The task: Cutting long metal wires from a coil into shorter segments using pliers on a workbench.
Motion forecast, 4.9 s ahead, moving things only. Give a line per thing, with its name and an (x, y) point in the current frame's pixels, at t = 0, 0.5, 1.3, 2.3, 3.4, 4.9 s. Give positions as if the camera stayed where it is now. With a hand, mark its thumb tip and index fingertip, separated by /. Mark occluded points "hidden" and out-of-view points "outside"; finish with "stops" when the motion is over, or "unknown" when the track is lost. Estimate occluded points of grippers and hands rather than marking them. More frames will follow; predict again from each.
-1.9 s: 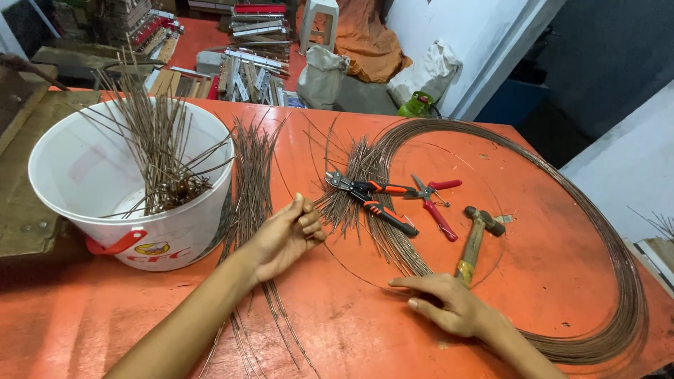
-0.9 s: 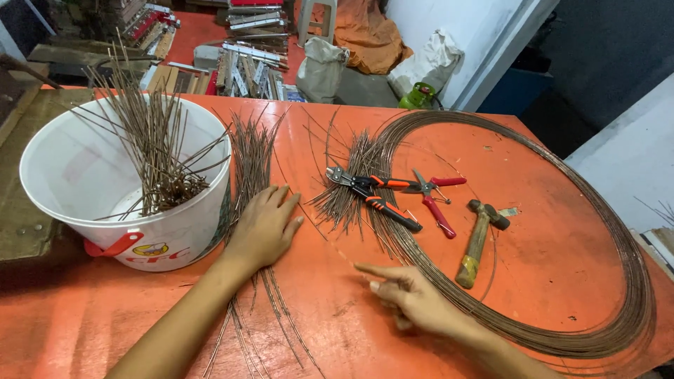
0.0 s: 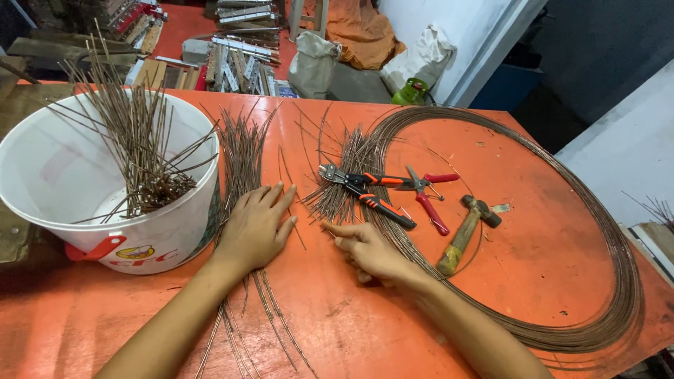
long curved copper wire strand: (322, 222) (312, 222) (307, 224) (316, 245) (313, 245) (346, 228)
left hand: (293, 217)/(295, 190) (295, 216)/(297, 198) (295, 214)/(291, 195) (311, 236)/(290, 198) (311, 236)/(290, 198) (347, 229)/(356, 236)
right hand: (339, 241)/(322, 224) (329, 240)/(312, 222) (319, 239)/(305, 222) (325, 262)/(315, 259) (325, 262)/(317, 263) (353, 233)/(346, 225)

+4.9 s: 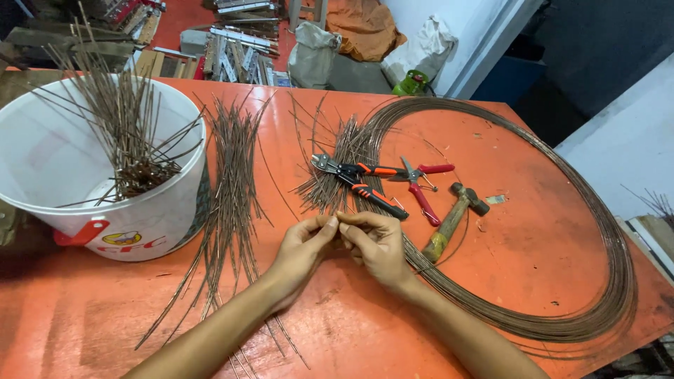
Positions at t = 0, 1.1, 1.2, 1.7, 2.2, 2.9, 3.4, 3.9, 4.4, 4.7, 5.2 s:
black and orange wire cutters: (351, 176) (351, 176) (351, 176) (349, 176) (367, 189) (377, 219) (375, 223) (371, 224) stops
long curved copper wire strand: (337, 218) (334, 223) (333, 231) (360, 263) (359, 263) (362, 269) stops
left hand: (338, 219)/(346, 226) (332, 228)/(349, 235) (331, 227)/(342, 238) (336, 228)/(361, 237) (327, 225)/(335, 247) (332, 223)/(337, 251) (335, 226)/(339, 253) (335, 224)/(339, 251) (336, 222)/(339, 250) (334, 220)/(344, 249) (332, 223)/(339, 252)
right hand: (343, 223)/(337, 215) (357, 224)/(334, 221) (374, 208)/(356, 206) (366, 207)/(368, 156) (395, 215)/(391, 203) (413, 240)/(381, 220) (399, 234)/(379, 217) (382, 246)/(392, 235) (379, 235)/(389, 236) (385, 237)/(376, 235) (385, 238)/(376, 232)

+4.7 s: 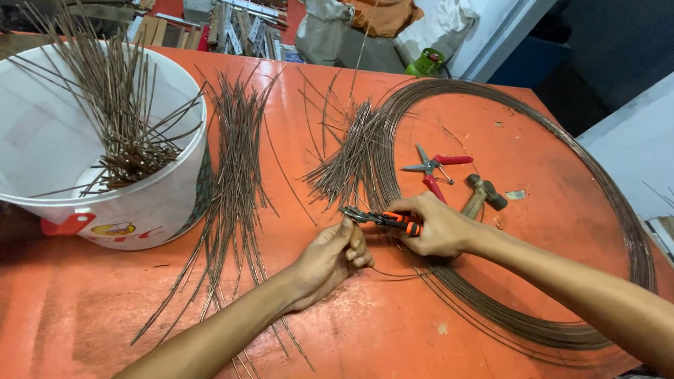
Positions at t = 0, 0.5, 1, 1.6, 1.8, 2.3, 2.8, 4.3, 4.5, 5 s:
black and orange wire cutters: (383, 220) (381, 221) (380, 221) (374, 214) (376, 189) (364, 178) (320, 194) (340, 200) stops
long curved copper wire strand: (374, 268) (372, 269) (372, 270) (369, 265) (371, 265) (374, 267) (378, 269) (531, 276) (541, 269) (542, 260)
left hand: (345, 215)/(354, 246) (343, 217)/(349, 249) (341, 217)/(347, 247) (335, 210)/(343, 239) (333, 212)/(342, 241) (327, 215)/(341, 241) (324, 218)/(337, 244) (443, 232)/(451, 218) (429, 216)/(427, 199) (497, 235)/(486, 217)
right hand: (399, 234)/(389, 231) (398, 234)/(389, 228) (397, 238)/(390, 229) (392, 229)/(388, 226) (384, 213)/(389, 216) (364, 207)/(377, 176) (324, 218)/(334, 174) (499, 317)/(492, 316) (502, 306)/(503, 315) (517, 310)/(507, 309)

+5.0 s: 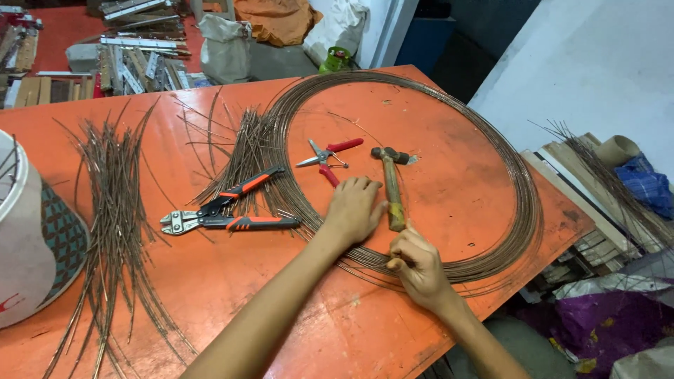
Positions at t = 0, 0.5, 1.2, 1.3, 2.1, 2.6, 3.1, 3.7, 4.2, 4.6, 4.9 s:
wooden-handled hammer: (392, 184) (389, 177) (371, 180) (361, 180) (370, 212) (365, 213) stops
long curved copper wire strand: (408, 213) (409, 210) (419, 183) (418, 180) (482, 126) (450, 131) (446, 133) (470, 141) (482, 147) (492, 155) (500, 162)
left hand: (387, 202)/(378, 188) (400, 203)/(395, 195) (372, 197)/(373, 178) (364, 195)/(366, 178) (363, 237)/(365, 223) (357, 237)/(358, 217) (266, 197)/(257, 160) (253, 187)/(248, 163) (239, 184)/(236, 158) (224, 182)/(225, 154) (224, 184)/(226, 155)
right hand: (392, 263)/(397, 265) (393, 259)/(398, 263) (408, 219)/(412, 233) (406, 211)/(411, 221) (535, 153)/(508, 144) (482, 137)/(467, 136) (473, 145)/(461, 140) (507, 175)/(498, 164) (518, 179)/(509, 166) (537, 191)/(537, 184) (545, 195)/(549, 199)

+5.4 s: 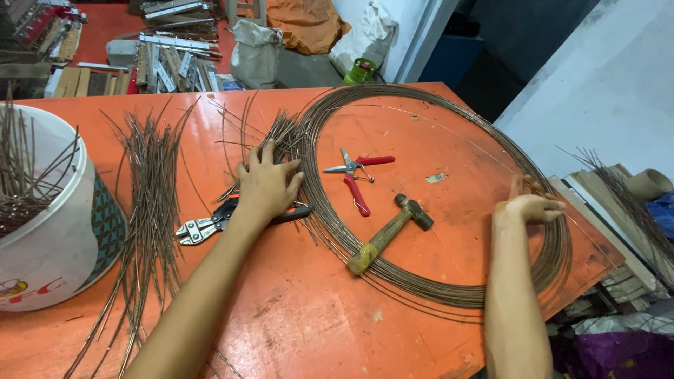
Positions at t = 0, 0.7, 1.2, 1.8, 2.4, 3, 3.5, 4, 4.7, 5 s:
long curved copper wire strand: (512, 172) (526, 178) (542, 181) (546, 186) (538, 181) (538, 180) (539, 181) (537, 180) (537, 180) (545, 186)
bunch of short copper wire pieces: (271, 147) (267, 143) (257, 143) (255, 142) (259, 143) (256, 143) stops
left hand: (302, 174)/(299, 164) (283, 159)/(283, 146) (289, 159)/(274, 142) (270, 165)/(270, 150) (283, 161)/(278, 164) (290, 165)/(284, 178) (294, 171)/(289, 182) (299, 180)/(291, 186) (275, 179)/(263, 183) (272, 171)/(266, 179)
right hand: (563, 210)/(547, 196) (571, 217)/(569, 210) (584, 226)/(584, 217) (588, 232)/(578, 213) (583, 226)/(571, 207) (585, 223)/(577, 209) (585, 224)/(575, 213) (582, 222)/(572, 206) (578, 218)/(570, 210) (580, 223)/(578, 216)

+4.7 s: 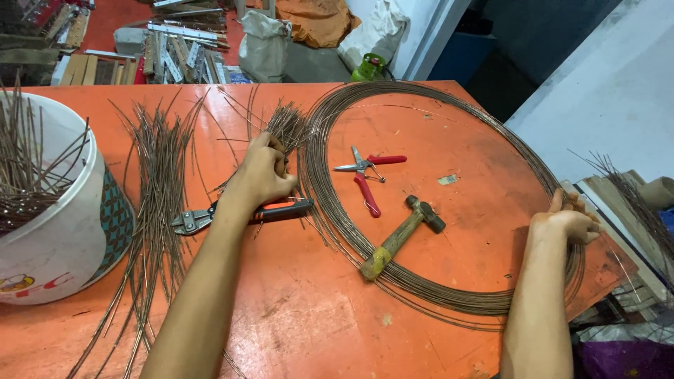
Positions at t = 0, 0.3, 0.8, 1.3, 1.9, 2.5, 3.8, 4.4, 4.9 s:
long curved copper wire strand: (553, 185) (562, 192) (555, 187) (559, 190) (558, 194) (554, 190) (523, 166) (491, 151) (522, 166)
left hand: (285, 176)/(274, 180) (283, 168)/(276, 176) (301, 148)/(306, 134) (289, 147)/(295, 138) (312, 143)/(298, 138) (311, 141)/(295, 145) (317, 141)/(319, 137) (322, 142)/(321, 136) (324, 149)/(317, 140)
right hand: (595, 226)/(586, 218) (597, 232)/(595, 224) (600, 231)/(589, 215) (595, 228)/(589, 222) (601, 235)/(594, 223) (599, 231)/(599, 228) (563, 193)/(549, 186) (505, 148)/(487, 151) (555, 180)/(559, 175)

